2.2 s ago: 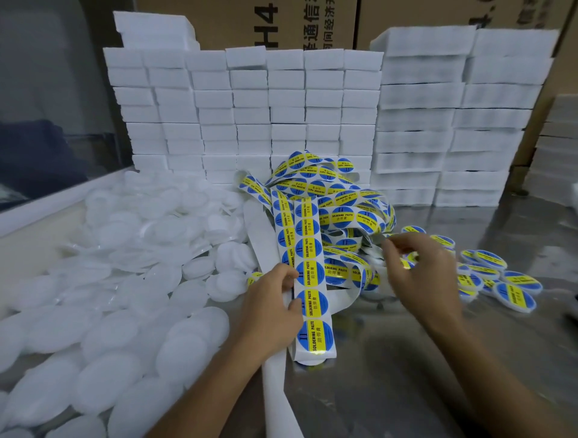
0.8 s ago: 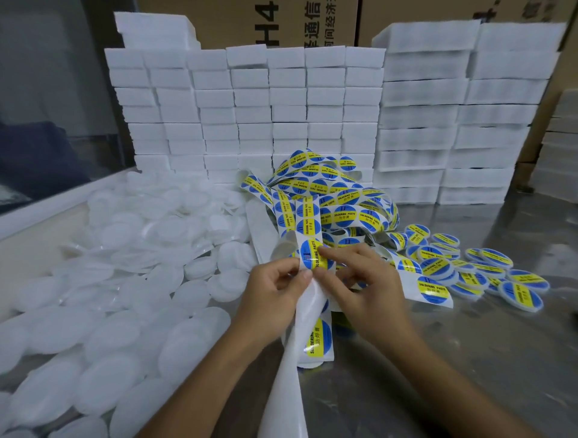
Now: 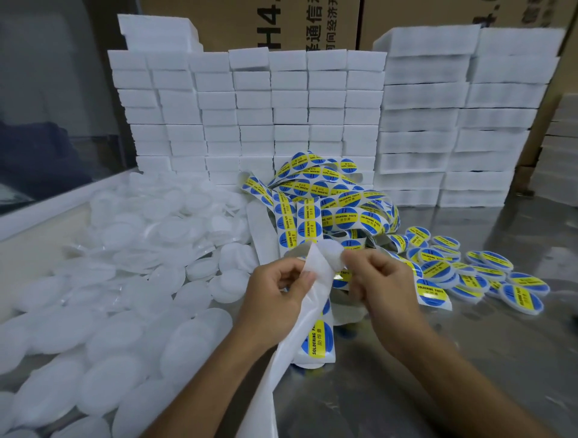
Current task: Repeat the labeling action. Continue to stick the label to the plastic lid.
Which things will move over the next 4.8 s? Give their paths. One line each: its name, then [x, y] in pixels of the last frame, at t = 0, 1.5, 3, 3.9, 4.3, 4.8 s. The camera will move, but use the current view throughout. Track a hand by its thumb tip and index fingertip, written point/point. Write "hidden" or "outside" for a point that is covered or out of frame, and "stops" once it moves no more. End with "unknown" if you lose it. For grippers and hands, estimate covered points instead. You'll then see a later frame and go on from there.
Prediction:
long label backing strip: [312, 282] [320, 320] [330, 322] stops
round blue-yellow label: [331, 255] [316, 241] [340, 242] [315, 261] [313, 262] [320, 265]
translucent plastic lid: [235, 281] [235, 281] [301, 256] [311, 260] [311, 260] [318, 265]
left hand: [312, 272]/[318, 273] [314, 294]/[303, 242] [289, 261]/[285, 251] [300, 265]/[293, 254] [300, 266]/[293, 257] [313, 275]/[309, 260]
right hand: [343, 254]/[344, 265] [338, 252]/[328, 250] [348, 250]/[341, 248] [327, 264]/[326, 261] [325, 263]/[324, 259] [328, 263]/[330, 259]

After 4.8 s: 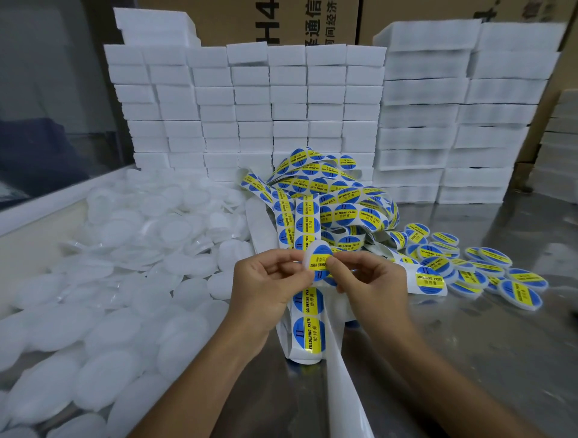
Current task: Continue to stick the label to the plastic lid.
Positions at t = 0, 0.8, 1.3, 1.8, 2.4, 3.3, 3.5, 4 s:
long label backing strip: [333, 318] [333, 318] [333, 318] [333, 318] [333, 318] [304, 296] [303, 295] [322, 290]
round blue-yellow label: [320, 262] [325, 267] [326, 274] [309, 274] [339, 269] hidden hidden [435, 267]
translucent plastic lid: [318, 261] [323, 267] [324, 274] [309, 274] [337, 269] hidden hidden [435, 268]
round blue-yellow label: hidden hidden hidden hidden hidden hidden [286, 259] [303, 260]
left hand: [313, 271]/[309, 257] [323, 276]/[321, 249] [319, 282]/[324, 256] [296, 258]/[302, 260] [299, 289]/[316, 270] [285, 265]/[301, 256] [305, 256]/[303, 252] [312, 270]/[295, 249]
right hand: [328, 259]/[330, 256] [332, 259]/[325, 254] [333, 260]/[327, 265] [304, 284]/[310, 252] [340, 257]/[337, 248] [456, 252]/[459, 244] [425, 242]/[422, 233] [312, 278]/[313, 266]

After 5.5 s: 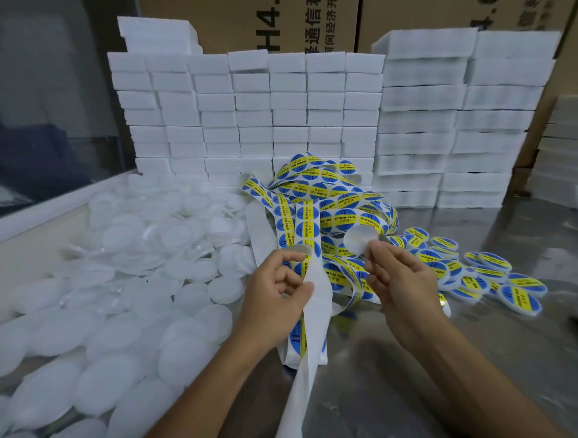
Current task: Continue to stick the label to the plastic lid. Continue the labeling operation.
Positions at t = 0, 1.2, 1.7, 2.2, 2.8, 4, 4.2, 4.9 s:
long label backing strip: [315, 291] [301, 305] [307, 321] stops
round blue-yellow label: [360, 239] [307, 276] [307, 277] [324, 257] [332, 247] [315, 269] [317, 271] [321, 268]
translucent plastic lid: hidden hidden hidden [295, 247] [299, 265] [312, 268] [315, 270] [321, 268]
round blue-yellow label: hidden [274, 270] [289, 322] stops
left hand: [311, 283]/[309, 260] [249, 258]/[252, 244] [236, 286]/[224, 280] [304, 258]/[296, 237] [289, 260]/[293, 262] [306, 272]/[301, 266] [307, 276]/[305, 270] [320, 280]/[315, 254]
right hand: [370, 245]/[368, 246] [316, 278]/[316, 282] [311, 282]/[317, 280] [325, 268]/[331, 261] [335, 260]/[341, 252] [329, 268]/[326, 267] [328, 271]/[327, 270] [329, 266]/[328, 254]

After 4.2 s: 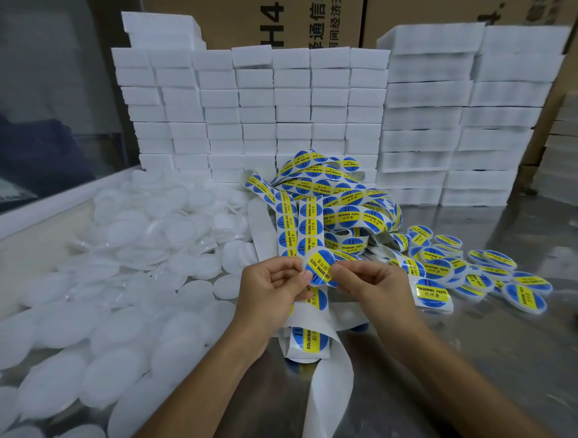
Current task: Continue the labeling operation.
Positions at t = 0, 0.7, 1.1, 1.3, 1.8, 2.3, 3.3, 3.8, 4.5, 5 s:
long label backing strip: [312, 319] [312, 319] [312, 319] [312, 319] [312, 319] [312, 319] [312, 319] [309, 326] [298, 281] [337, 271]
round blue-yellow label: [321, 266] [326, 263] [326, 261] [335, 274] [341, 284] [318, 279] [329, 276] [379, 270] [440, 263] [440, 263]
translucent plastic lid: [319, 266] [325, 263] [324, 261] [333, 274] [340, 284] [317, 279] [329, 276] [379, 271] [440, 265] [440, 265]
round blue-yellow label: [293, 317] [293, 317] [293, 317] [293, 317] [293, 317] [293, 317] [293, 317] [290, 305] hidden hidden
left hand: [310, 272]/[308, 266] [323, 276]/[318, 250] [328, 270]/[325, 245] [335, 274]/[337, 256] [326, 282]/[336, 260] [308, 259]/[306, 259] [315, 270]/[315, 259] [330, 348]/[321, 272] [311, 271]/[295, 246] [321, 295]/[307, 248]
right hand: [332, 267]/[330, 266] [333, 262]/[331, 251] [324, 271]/[323, 253] [343, 256]/[344, 270] [335, 256]/[342, 282] [308, 288]/[314, 263] [310, 293]/[318, 251] [434, 256]/[439, 263] [304, 285]/[300, 280] [335, 275]/[346, 280]

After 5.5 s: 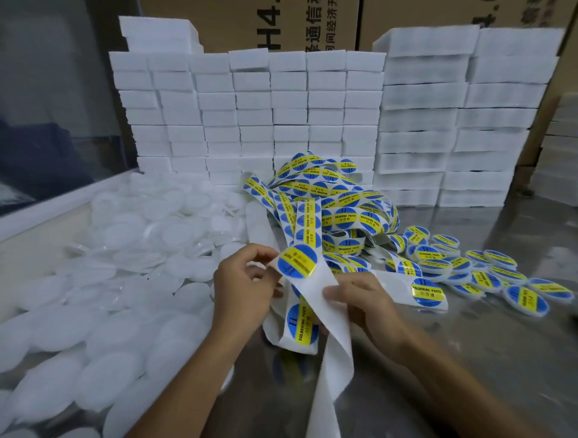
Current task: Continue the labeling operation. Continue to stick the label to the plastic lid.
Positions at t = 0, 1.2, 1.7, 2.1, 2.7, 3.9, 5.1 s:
long label backing strip: [318, 287] [311, 294] [311, 290] [308, 290] [308, 293] [314, 308] [314, 308]
round blue-yellow label: [297, 261] [309, 260] [324, 262] [342, 243] [302, 263] [315, 263] [324, 241]
translucent plastic lid: [224, 289] [224, 289] [224, 289] [224, 289] [224, 289] hidden [306, 261]
left hand: [275, 269]/[281, 262] [311, 268]/[315, 279] [311, 273]/[306, 287] [307, 277]/[293, 272] [301, 257]/[292, 278] [244, 278]/[234, 277] [296, 264]/[291, 255]
right hand: [323, 297]/[317, 310] [323, 272]/[321, 265] [332, 263]/[330, 271] [352, 254]/[348, 258] [318, 280]/[317, 269] [321, 267]/[309, 264] [330, 262]/[324, 249]

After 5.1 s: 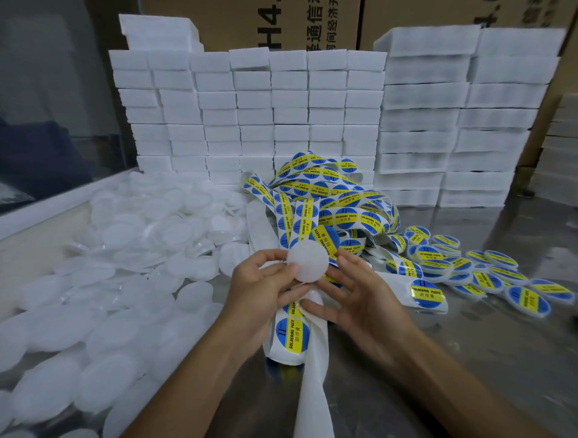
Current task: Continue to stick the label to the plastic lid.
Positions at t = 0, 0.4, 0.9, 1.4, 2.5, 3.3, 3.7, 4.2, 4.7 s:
long label backing strip: [314, 312] [314, 312] [314, 312] [314, 312] [314, 312] [314, 312] [314, 312] [314, 312] [301, 306]
round blue-yellow label: [325, 241] [328, 251] [311, 268] [310, 269] [324, 270] [332, 279] [338, 283] [318, 286] [431, 255]
translucent plastic lid: [307, 261] [299, 262] [307, 267] [308, 268] [322, 270] [330, 279] [336, 284] [318, 286] [431, 256]
left hand: [296, 265]/[292, 255] [291, 266]/[285, 259] [298, 269]/[292, 263] [299, 269]/[294, 263] [312, 275]/[312, 256] [317, 264]/[335, 265] [325, 279]/[336, 269] [311, 265]/[313, 263] [310, 282]/[291, 270]
right hand: [331, 262]/[325, 249] [340, 257]/[336, 260] [324, 269]/[323, 268] [324, 271]/[323, 270] [338, 261]/[332, 265] [345, 264]/[335, 261] [342, 257]/[341, 265] [295, 299]/[306, 256] [417, 255]/[425, 256]

